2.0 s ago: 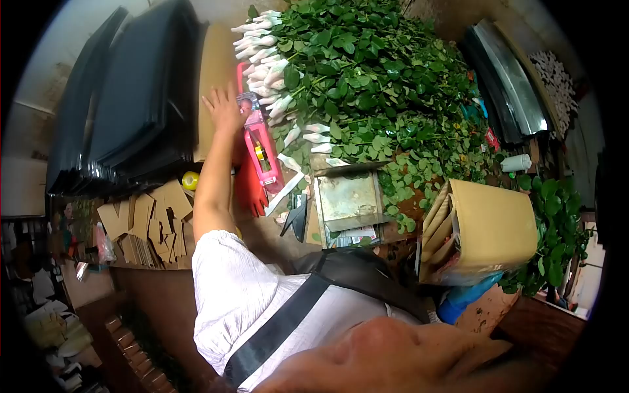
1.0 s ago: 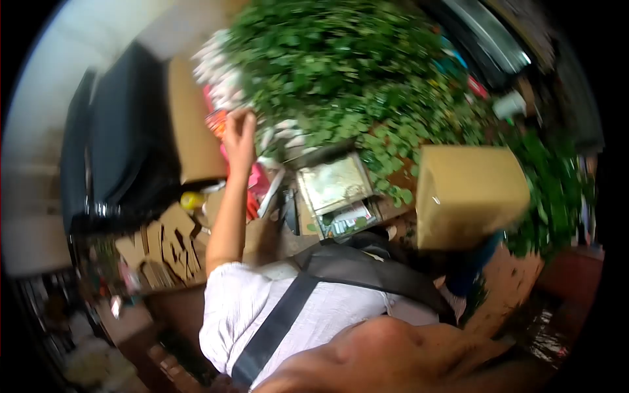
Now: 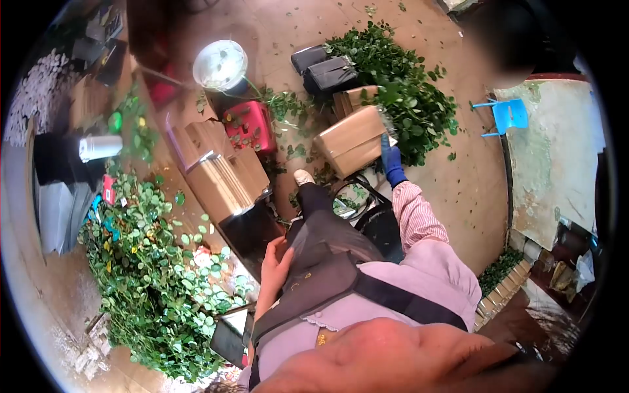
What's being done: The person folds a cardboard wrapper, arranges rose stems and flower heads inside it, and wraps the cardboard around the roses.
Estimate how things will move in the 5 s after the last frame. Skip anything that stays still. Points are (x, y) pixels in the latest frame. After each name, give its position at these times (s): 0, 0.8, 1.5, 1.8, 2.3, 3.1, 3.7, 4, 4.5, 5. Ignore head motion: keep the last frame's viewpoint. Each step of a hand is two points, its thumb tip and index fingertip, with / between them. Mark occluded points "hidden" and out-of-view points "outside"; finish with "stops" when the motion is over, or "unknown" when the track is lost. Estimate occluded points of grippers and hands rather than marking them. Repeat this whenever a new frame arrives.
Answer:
cardboard-wrapped rose bouquet: (374, 128) (374, 100) (374, 100) (374, 100) (374, 100) hidden hidden hidden hidden hidden
corrugated cardboard wrapper: (228, 182) (228, 182) (243, 176) (293, 182) (234, 278) (240, 376) (251, 356) (247, 340) (238, 343) (247, 353)
left hand: (292, 250)/(283, 239) (282, 259)/(271, 251) (262, 263)/(264, 254) (255, 220)/(256, 214) (240, 273)/(234, 269) (253, 368)/(266, 372) (259, 329)/(239, 334) (259, 330)/(239, 336) (258, 328)/(241, 334) (353, 374)/(356, 371)
right hand: (383, 133)/(379, 136) (295, 151)/(297, 140) (278, 170)/(280, 168) (392, 141)/(394, 137) (215, 282)/(185, 280) (222, 384)/(216, 381) (239, 384)/(236, 386) (231, 351)/(226, 355) (263, 345)/(262, 347) (264, 347)/(262, 350)

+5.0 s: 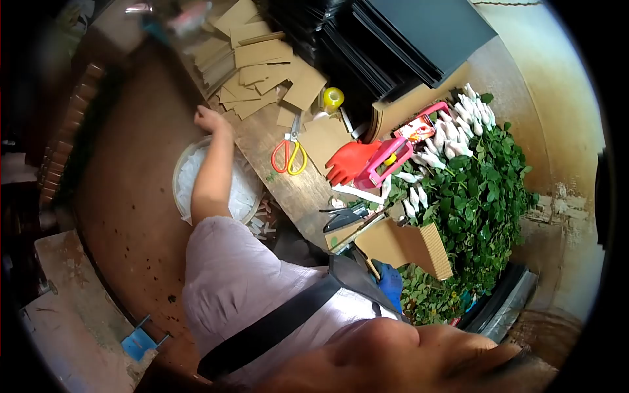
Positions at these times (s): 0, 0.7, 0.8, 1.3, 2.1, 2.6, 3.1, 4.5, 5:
corrugated cardboard wrapper: (395, 246) hidden hidden hidden (392, 245) (398, 249) (400, 252) (385, 253) (382, 255)
stack of small cardboard sheets: (212, 63) (213, 54) (213, 53) (214, 53) (207, 67) (333, 170) (325, 172) (331, 170) (331, 170)
left hand: (205, 102)/(201, 105) (223, 74)/(210, 46) (222, 73)/(209, 44) (224, 77)/(213, 51) (223, 87)/(187, 63) (332, 197)/(325, 151) (315, 216)/(310, 194) (425, 130)/(447, 111) (396, 160)/(398, 157)

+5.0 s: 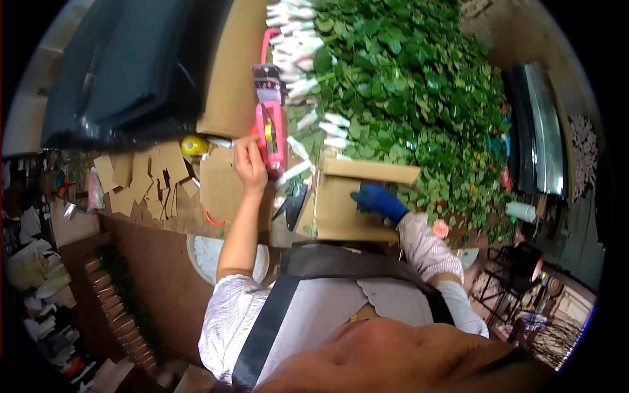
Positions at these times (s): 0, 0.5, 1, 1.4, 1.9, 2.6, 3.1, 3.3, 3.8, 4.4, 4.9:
rose stem with netted bud: hidden hidden hidden (413, 155) (421, 151) (415, 214) (385, 217) stops
rose stem with netted bud: hidden hidden hidden hidden hidden hidden hidden hidden (417, 44) (440, 127) hidden
left hand: (253, 142)/(254, 136) (333, 203)/(337, 196) (334, 217)/(345, 192) (335, 218)/(345, 193) (336, 218)/(346, 193) (337, 216)/(344, 186) (337, 220)/(341, 210) stops
right hand: (350, 195)/(359, 204) (346, 196)/(356, 202) (354, 207)/(351, 201) (424, 156)/(422, 147) (438, 150)/(438, 134) (448, 211)/(440, 205) (415, 176)/(417, 167) (416, 137)/(419, 127) (426, 48)/(422, 44) (451, 129)/(446, 113) (423, 59)/(420, 55)

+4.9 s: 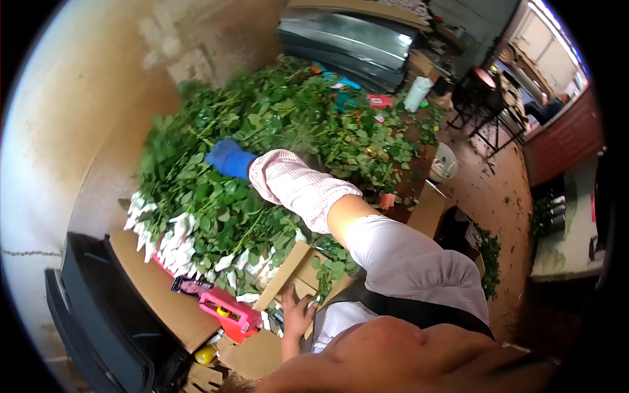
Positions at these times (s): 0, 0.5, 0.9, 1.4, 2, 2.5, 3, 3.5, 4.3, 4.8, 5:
rose stem with netted bud: hidden hidden hidden hidden hidden hidden (314, 207) (212, 171) hidden hidden hidden
rose stem with netted bud: (201, 162) (252, 119) (324, 222) (354, 223) (351, 225) (351, 235) (341, 248) stops
rose stem with netted bud: hidden hidden hidden hidden hidden hidden hidden hidden (221, 337) (231, 177) (234, 179)
left hand: (315, 305)/(310, 298) (315, 305)/(309, 301) (313, 306)/(305, 294) (315, 305)/(286, 288) (316, 306)/(307, 293) stops
right hand: (219, 161)/(216, 160) (287, 121)/(277, 115) (348, 220)/(332, 221) (360, 225)/(360, 225) (363, 236)/(349, 225) (362, 244)/(360, 238) (321, 209)/(308, 201) (239, 178)/(224, 167) (228, 325)/(217, 334) (244, 172)/(230, 166) (251, 169)/(237, 169)

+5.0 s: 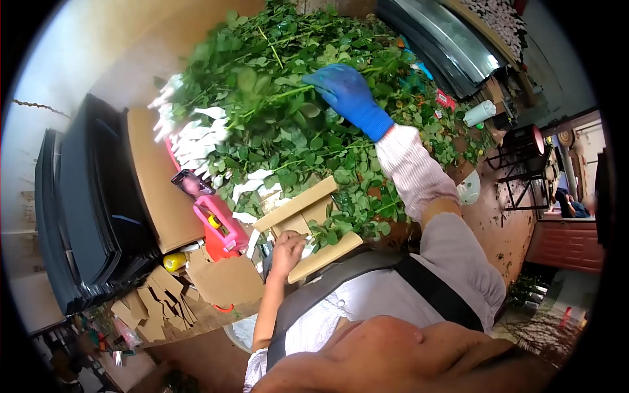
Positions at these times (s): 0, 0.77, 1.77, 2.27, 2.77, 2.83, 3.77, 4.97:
rose stem with netted bud: (300, 90) (364, 192) (358, 204) hidden hidden hidden hidden hidden
rose stem with netted bud: hidden hidden (341, 95) (355, 195) (346, 204) (346, 204) hidden hidden
rose stem with netted bud: hidden hidden hidden hidden (271, 43) (278, 43) (359, 196) (334, 193)
left hand: (304, 243)/(304, 237) (304, 241)/(286, 220) (300, 235)/(298, 230) (301, 234)/(291, 222) (302, 234)/(301, 219) (302, 234)/(300, 221) (302, 235)/(289, 223) (272, 232)/(267, 230)
right hand: (320, 90)/(307, 83) (373, 196)/(366, 190) (369, 99)/(347, 94) (367, 192)/(356, 189) (283, 45)/(277, 32) (288, 46)/(283, 36) (402, 167)/(396, 156) (305, 212)/(305, 211)

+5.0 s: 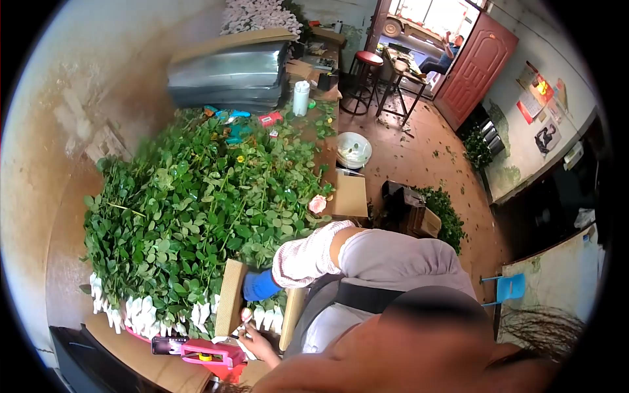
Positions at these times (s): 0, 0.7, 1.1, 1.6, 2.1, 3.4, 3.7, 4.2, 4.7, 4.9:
bunch of white bud nets: (263, 318) (267, 318) (263, 319) (269, 319) (272, 319) (267, 351) (329, 377) hidden hidden hidden
left hand: (246, 328)/(244, 331) (259, 323)/(261, 327) (248, 331)/(252, 330) (265, 323)/(269, 330) (263, 323)/(262, 326) (262, 344)/(262, 339) (311, 386)/(314, 383) (274, 337)/(262, 340) (280, 321)/(252, 322) (280, 321)/(252, 322)
right hand: (253, 295)/(253, 294) (256, 295)/(254, 292) (257, 295)/(256, 293) (267, 298)/(260, 297) (263, 300)/(257, 297) (278, 306)/(278, 301) (283, 305)/(280, 299) (281, 305)/(281, 302) (273, 306)/(268, 307) (274, 307)/(269, 307)

